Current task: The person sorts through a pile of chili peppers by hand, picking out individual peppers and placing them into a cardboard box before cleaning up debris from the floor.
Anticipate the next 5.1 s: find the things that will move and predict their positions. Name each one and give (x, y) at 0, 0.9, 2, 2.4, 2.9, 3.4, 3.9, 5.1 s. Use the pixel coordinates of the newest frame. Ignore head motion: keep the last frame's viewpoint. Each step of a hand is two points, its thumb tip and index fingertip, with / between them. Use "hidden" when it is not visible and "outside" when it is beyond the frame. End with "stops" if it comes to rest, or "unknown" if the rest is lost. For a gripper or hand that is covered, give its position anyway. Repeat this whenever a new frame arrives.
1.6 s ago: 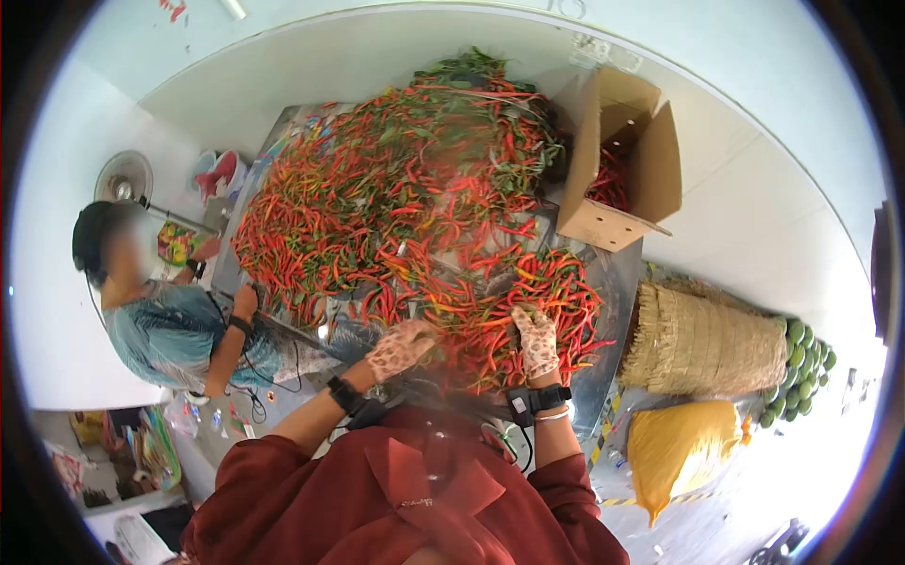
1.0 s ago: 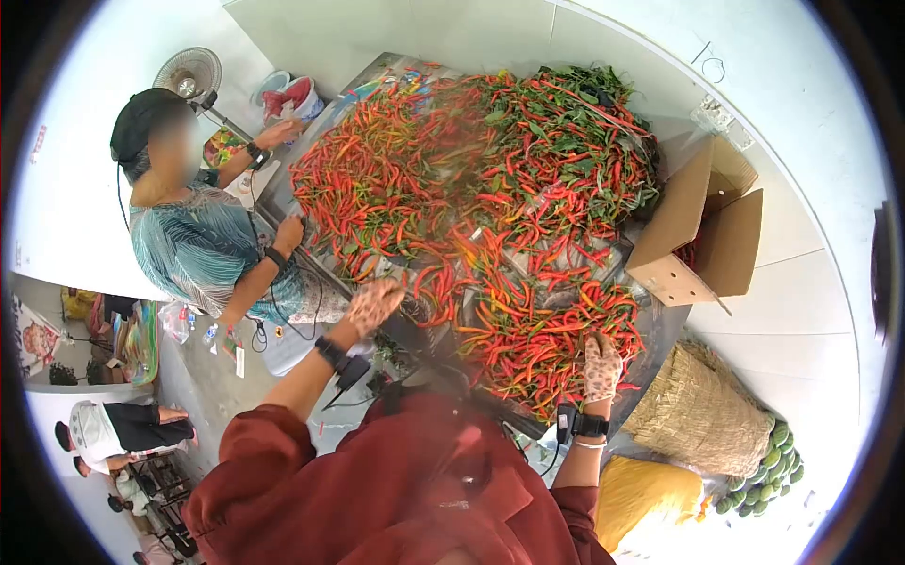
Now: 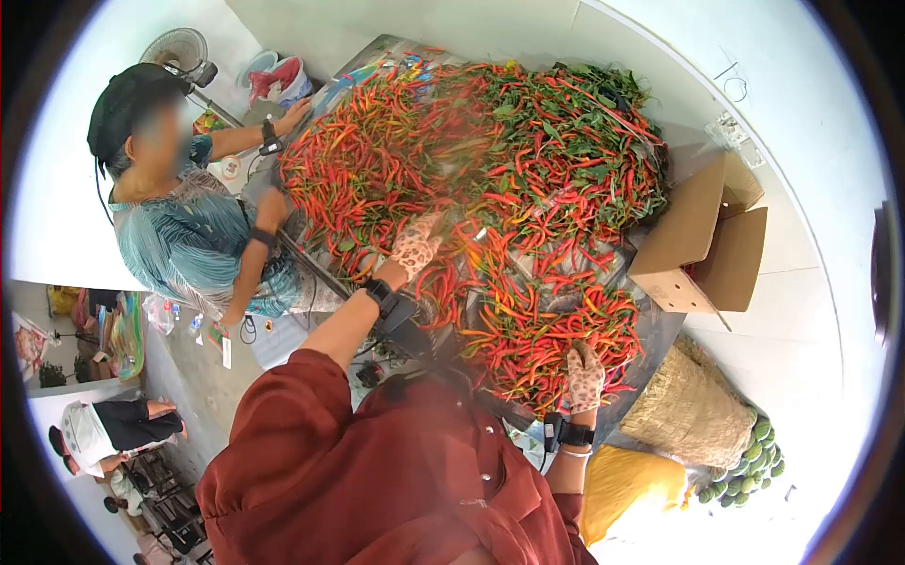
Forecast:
orange-red chili pepper: hidden hidden (398, 237) (392, 294) (476, 341) hidden hidden hidden
green chili leaves: (443, 223) (427, 288) hidden hidden hidden hidden hidden hidden
left hand: (438, 236)/(436, 217) (422, 283)/(427, 276) (389, 254)/(391, 249) (384, 305)/(386, 303) (464, 351)/(464, 343) (389, 342)/(394, 335) (462, 333)/(471, 318) (466, 252)/(471, 220)
right hand: (574, 352)/(576, 343) (566, 353)/(568, 345) (563, 358)/(565, 350) (562, 353)/(563, 345) (499, 345)/(494, 336) (515, 330)/(511, 325) (499, 335)/(494, 329) (536, 344)/(531, 337)

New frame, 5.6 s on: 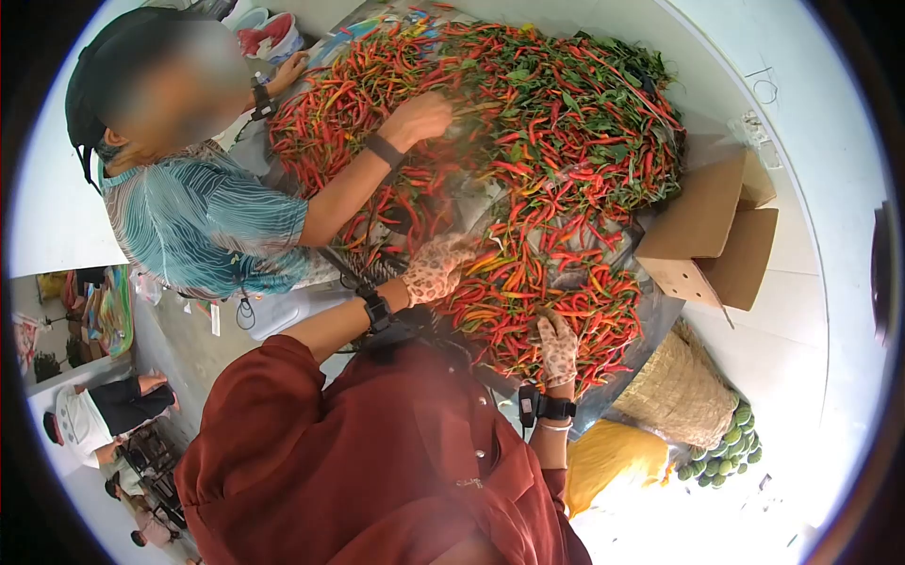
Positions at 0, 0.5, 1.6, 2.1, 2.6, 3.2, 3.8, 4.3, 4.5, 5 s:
left hand: (462, 267)/(474, 253) (486, 207)/(494, 192) (425, 273)/(429, 258) (480, 237)/(477, 212) (433, 210)/(435, 190) (478, 202)/(480, 184) (480, 214)/(481, 202) (482, 237)/(482, 218) (486, 238)/(486, 224) (486, 243)/(488, 227)
right hand: (543, 321)/(537, 314) (547, 331)/(543, 322) (549, 328)/(545, 319) (556, 343)/(552, 334) stops

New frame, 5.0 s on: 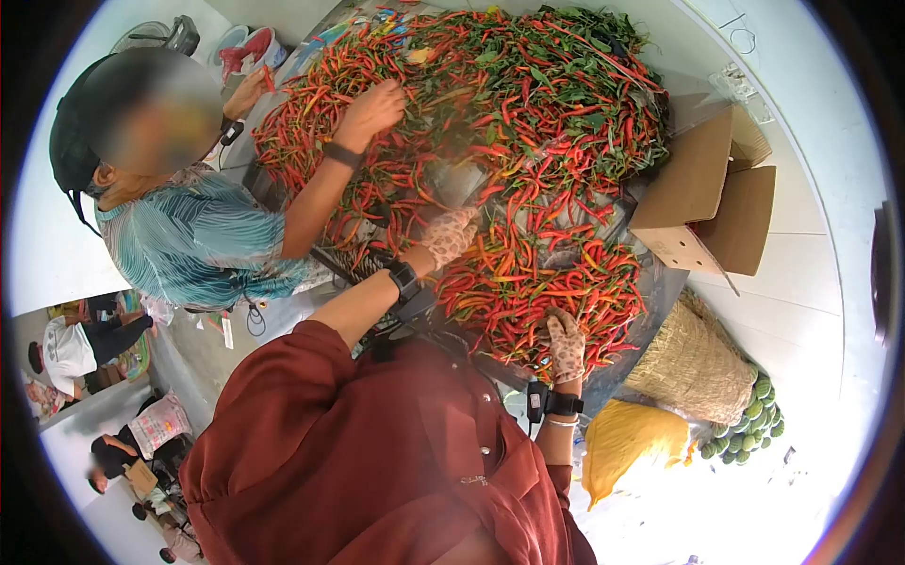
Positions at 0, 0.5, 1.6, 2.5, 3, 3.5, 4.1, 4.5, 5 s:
left hand: (470, 229)/(472, 212) (475, 234)/(479, 220) (457, 224)/(458, 200) (383, 302)/(380, 302) (376, 287)/(374, 274) (391, 220)/(378, 210) (340, 331)/(339, 331) (364, 242)/(375, 235) (414, 232)/(423, 210)

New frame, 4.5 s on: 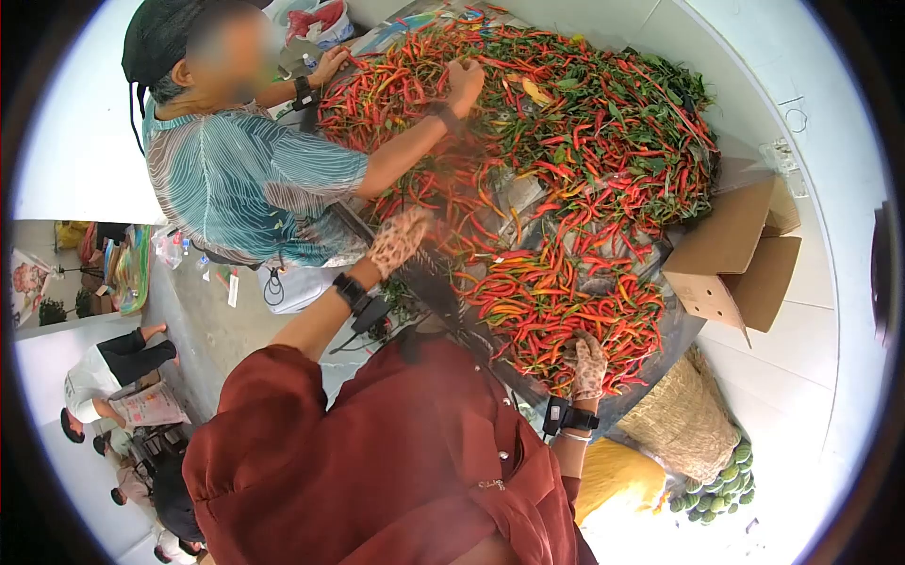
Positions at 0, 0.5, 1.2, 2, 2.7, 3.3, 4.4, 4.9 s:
left hand: (415, 229)/(426, 225) (469, 229)/(483, 211) (429, 197)/(415, 172) (439, 175)/(426, 156) (451, 188)/(451, 188) (488, 229)/(486, 226) (364, 306)/(369, 293) (468, 240)/(467, 221)
right hand: (581, 340)/(576, 332) (581, 339)/(577, 332) (582, 339)/(577, 332) (582, 339)/(577, 332) (581, 339)/(577, 332) (586, 330)/(582, 322) (481, 320)/(473, 304) (562, 319)/(560, 313)

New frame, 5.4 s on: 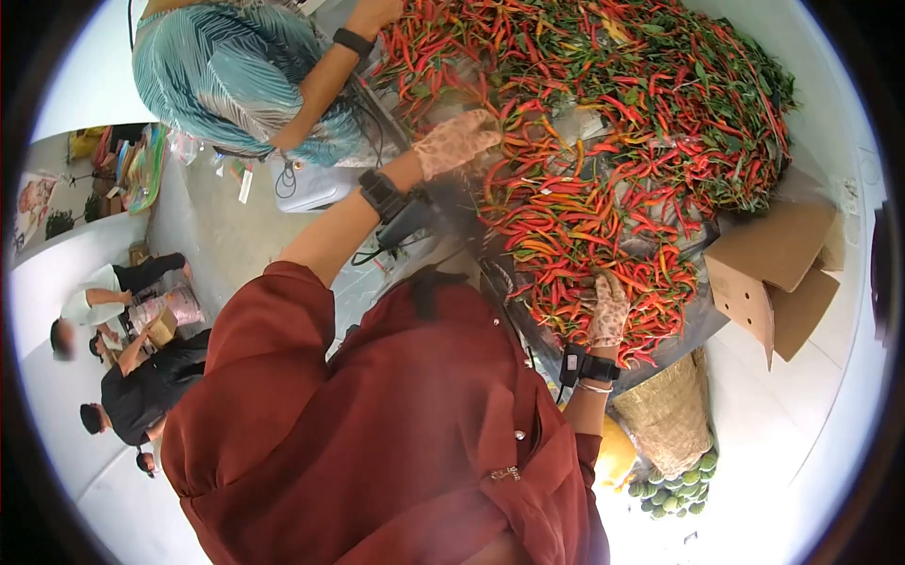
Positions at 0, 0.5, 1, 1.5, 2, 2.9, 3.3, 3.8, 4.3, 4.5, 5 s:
left hand: (490, 150)/(495, 134) (388, 186)/(385, 185) (369, 213)/(372, 202) (406, 211)/(410, 201) (378, 289)/(379, 278) (372, 301)/(365, 301) (372, 303)/(371, 301) (364, 281)/(367, 279) (376, 230)/(380, 227) (397, 235)/(395, 234) (410, 236)/(406, 232)
right hand: (602, 278)/(598, 271) (603, 277)/(597, 270) (603, 278)/(597, 269) (602, 278)/(596, 269) (598, 281)/(594, 269) (372, 235)/(379, 230) (400, 245)/(406, 242) (416, 243)/(421, 242) (430, 238)/(436, 240) (433, 234)/(437, 236) (449, 237)/(455, 239)

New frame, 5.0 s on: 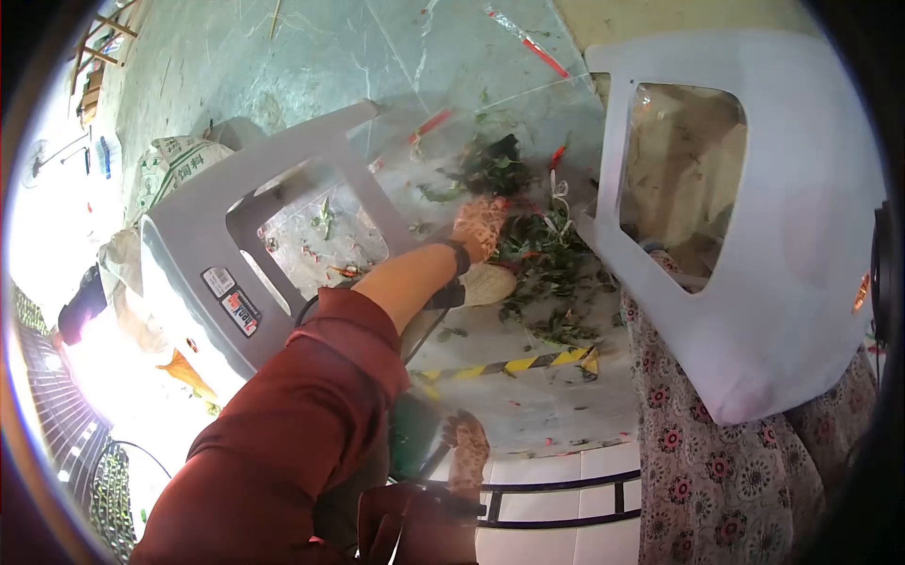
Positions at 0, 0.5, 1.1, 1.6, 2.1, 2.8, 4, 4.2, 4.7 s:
left hand: (490, 229)/(500, 211) (483, 403)/(490, 388) outside outside outside outside outside outside outside
right hand: (463, 424)/(459, 412) (469, 481)/(475, 451) outside outside outside outside outside outside outside

